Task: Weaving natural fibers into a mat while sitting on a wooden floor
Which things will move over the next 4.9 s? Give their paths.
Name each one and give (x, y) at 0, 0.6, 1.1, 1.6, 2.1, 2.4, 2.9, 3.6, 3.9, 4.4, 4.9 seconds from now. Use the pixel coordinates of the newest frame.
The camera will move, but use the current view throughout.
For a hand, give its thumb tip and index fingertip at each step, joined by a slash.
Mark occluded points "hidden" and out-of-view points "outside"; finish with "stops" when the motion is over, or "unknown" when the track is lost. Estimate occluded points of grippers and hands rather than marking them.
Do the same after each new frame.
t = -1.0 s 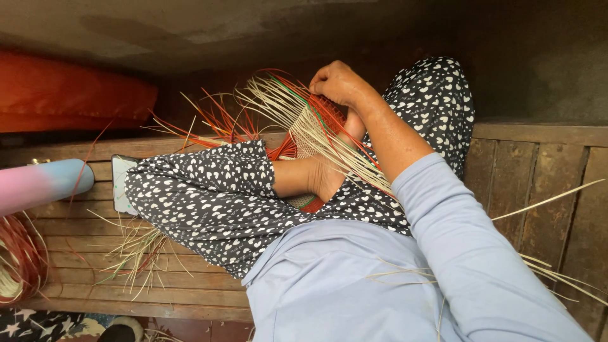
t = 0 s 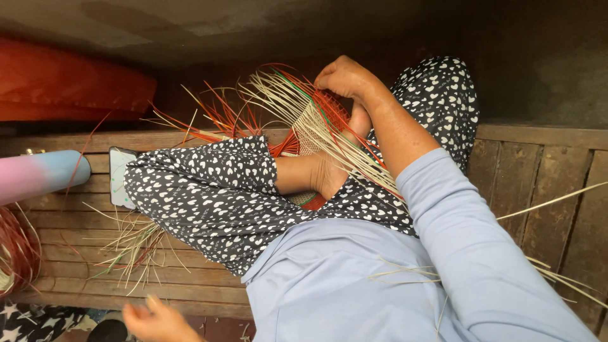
red and cream woven mat: (314, 131) (314, 128) (312, 128) (307, 124) (309, 127) (328, 123) (323, 120) (329, 120) (327, 120) (326, 119) (333, 124)
thin red fiber strand: hidden hidden hidden hidden hidden (298, 82) (394, 67) (290, 63) (295, 81) (303, 63) (236, 72)
left hand: (140, 283)/(116, 284) (311, 86)/(309, 82) (296, 87)/(290, 82) (281, 80)/(276, 81) (296, 86)/(292, 83) (323, 101)/(323, 95) (312, 92)/(311, 88) (315, 94)/(308, 91) (310, 91)/(308, 92) (309, 91)/(299, 93) (312, 93)/(310, 95)
right hand: (319, 85)/(315, 88) (318, 86)/(316, 88) (299, 84)/(297, 80) (304, 80)/(304, 75) (297, 83)/(295, 76) (307, 71)/(310, 57) (412, 25)/(426, 12) (302, 100)/(305, 98) (296, 80)/(300, 86) (324, 37)/(321, 40) (261, 92)/(268, 102)

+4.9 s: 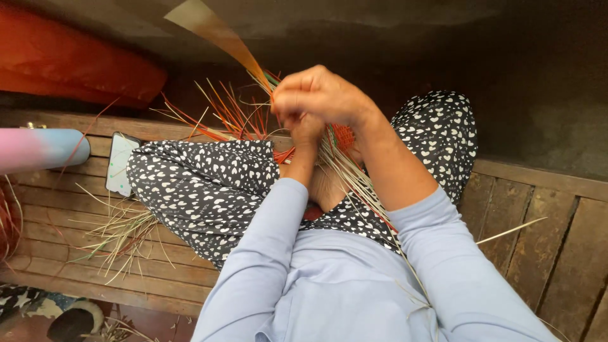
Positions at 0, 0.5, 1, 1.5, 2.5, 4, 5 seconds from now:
red and cream woven mat: (338, 139) (335, 133) (335, 135) (330, 132) (328, 132) (321, 137) (319, 130)
bundle of long cream fibers: (348, 173) (348, 176) (349, 175) (347, 173) (347, 172) (353, 159) (353, 159)
thin red fiber strand: (260, 78) (318, 76) (284, 65) (322, 75) (318, 81) (261, 79) (263, 65)
left hand: (322, 106)/(319, 108) (319, 102)/(308, 104) (319, 104)/(315, 104) (306, 101)/(295, 101) (300, 98)/(280, 93) (196, 138)/(192, 133) (175, 191)/(175, 189)
right hand: (281, 99)/(286, 109) (344, 53)/(340, 57) (295, 86)/(299, 99) (352, 45)/(348, 49) (336, 64)/(328, 69) (326, 99)/(326, 100) (327, 91)/(327, 93)

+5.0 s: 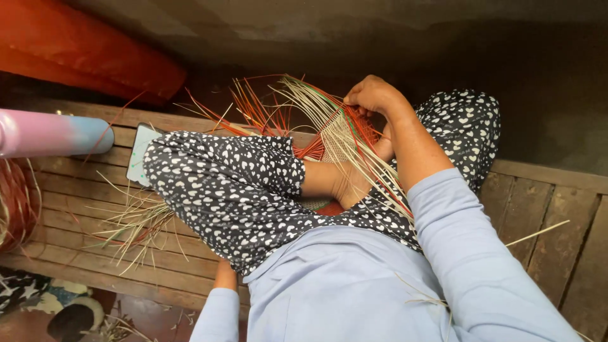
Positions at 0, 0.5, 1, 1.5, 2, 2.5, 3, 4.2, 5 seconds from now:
red and cream woven mat: (337, 139) (313, 155) (331, 150) (329, 157) stops
bundle of long cream fibers: (369, 165) (364, 194) (276, 88) (264, 114) (280, 114) (285, 114) (289, 107) (288, 111) (294, 112)
left hand: (195, 195)/(196, 193) (165, 189)/(163, 180) (312, 139)/(309, 135) (310, 139)/(309, 135) (311, 138)/(306, 133) (312, 135)/(303, 132) (316, 139)/(313, 134) (318, 138)/(309, 129) (315, 130)/(311, 135)
right hand: (347, 101)/(346, 102) (320, 150)/(316, 148) (334, 133)/(327, 124) (312, 139)/(316, 136) (317, 139)/(320, 133) (321, 145)/(321, 143) (311, 132)/(320, 129) (316, 136)/(320, 133) (316, 136)/(322, 132)

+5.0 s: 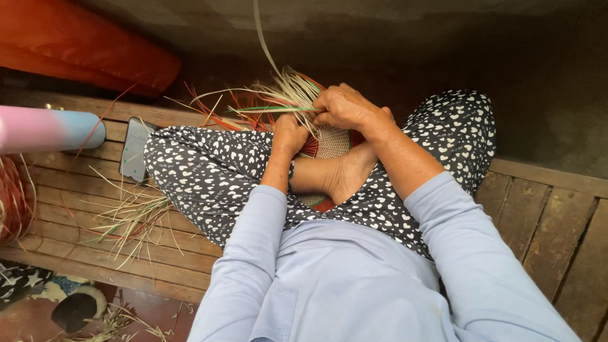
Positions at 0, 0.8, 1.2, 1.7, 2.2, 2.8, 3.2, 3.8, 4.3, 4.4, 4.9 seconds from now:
right hand: (314, 123)/(321, 118) (320, 131)/(326, 127) (307, 116)/(317, 113) (320, 121)/(327, 120) (316, 121)/(324, 118) (316, 117)/(325, 113) (324, 127)/(327, 123) (320, 129)/(326, 122) (322, 119)/(324, 114) (325, 124)/(326, 120) (327, 116)/(330, 112)

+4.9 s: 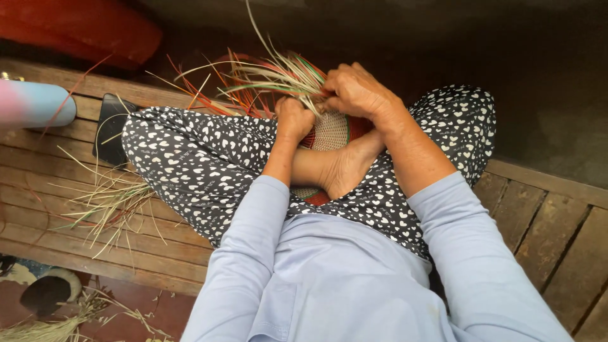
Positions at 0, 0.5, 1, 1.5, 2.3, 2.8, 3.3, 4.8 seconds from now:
right hand: (325, 104)/(328, 99) (330, 104)/(333, 101) (325, 109)/(320, 104) (321, 100)/(326, 96) (329, 103)/(328, 99) (327, 100)/(324, 97) (318, 93)/(316, 88) (331, 92)/(327, 91)

